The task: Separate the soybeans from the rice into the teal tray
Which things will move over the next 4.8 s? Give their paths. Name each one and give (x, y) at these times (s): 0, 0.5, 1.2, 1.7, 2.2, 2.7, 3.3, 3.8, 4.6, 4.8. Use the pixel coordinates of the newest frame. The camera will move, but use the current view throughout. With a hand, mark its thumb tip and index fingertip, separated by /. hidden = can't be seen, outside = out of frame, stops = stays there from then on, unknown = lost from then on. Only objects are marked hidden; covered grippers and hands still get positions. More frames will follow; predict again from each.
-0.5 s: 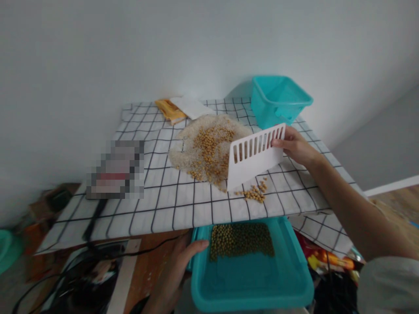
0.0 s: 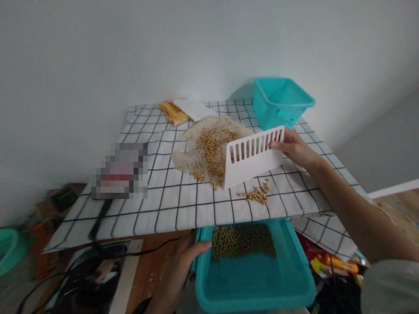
white slotted plastic scraper: (253, 157) (266, 155) (277, 155) (272, 158) (271, 159) (269, 160) (268, 158) (262, 160) (264, 142) (262, 147)
right hand: (268, 144)/(268, 140) (278, 139)/(279, 138) (287, 139)/(285, 136) (283, 143)/(282, 138) (284, 143)/(282, 138) (281, 144)/(280, 139) (279, 144)/(278, 139) (275, 146)/(274, 142) (279, 132)/(277, 129) (275, 136)/(275, 134)

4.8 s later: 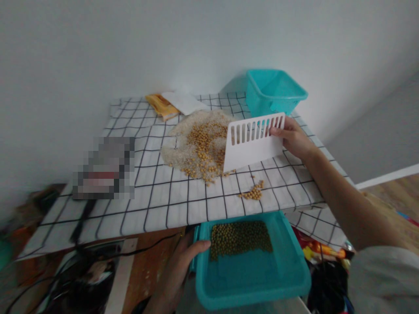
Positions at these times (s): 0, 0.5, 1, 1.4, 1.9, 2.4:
white slotted plastic scraper: (255, 141) (255, 144) (258, 153) (263, 123) (262, 130) (260, 138)
shallow teal tray with soybeans: (251, 260) (251, 260) (250, 260) (246, 260) (246, 253) hidden
left hand: (208, 237)/(210, 228) (208, 239)/(209, 227) (208, 237)/(211, 228) (202, 238)/(202, 228) (201, 240)/(201, 236) unknown
right hand: (268, 130)/(268, 128) (269, 132)/(270, 131) (269, 136)/(268, 132) (277, 118)/(280, 119) (275, 121)/(277, 124) (275, 125)/(275, 124)

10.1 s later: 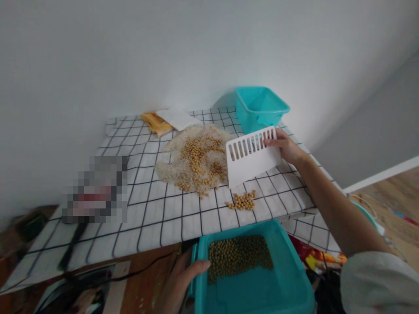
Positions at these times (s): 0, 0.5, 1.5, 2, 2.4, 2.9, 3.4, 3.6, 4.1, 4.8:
white slotted plastic scraper: (253, 156) (253, 155) (254, 150) (255, 154) (261, 155) (258, 158) (255, 156) (257, 146) (258, 146) (254, 154)
right hand: (263, 142)/(265, 141) (264, 141)/(265, 140) (265, 138)/(265, 136) (266, 140)/(265, 136) (270, 141)/(271, 139) (267, 144)/(267, 141) (265, 141)/(265, 138) (268, 134)/(270, 136) (269, 134)/(272, 134) (264, 140)/(264, 140)

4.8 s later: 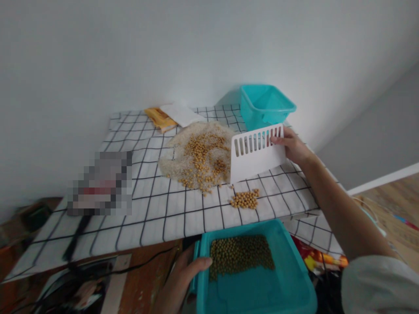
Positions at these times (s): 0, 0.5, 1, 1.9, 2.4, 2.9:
white slotted plastic scraper: (257, 153) (249, 154) (255, 137) (254, 147) stops

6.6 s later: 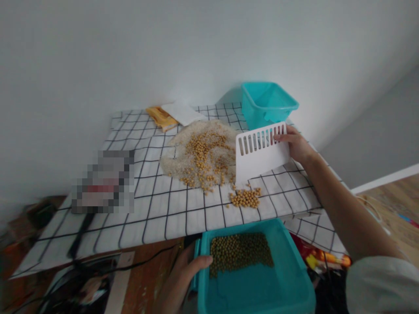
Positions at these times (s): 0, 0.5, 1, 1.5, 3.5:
white slotted plastic scraper: (262, 152) (260, 152) (258, 154) (259, 139) (260, 155)

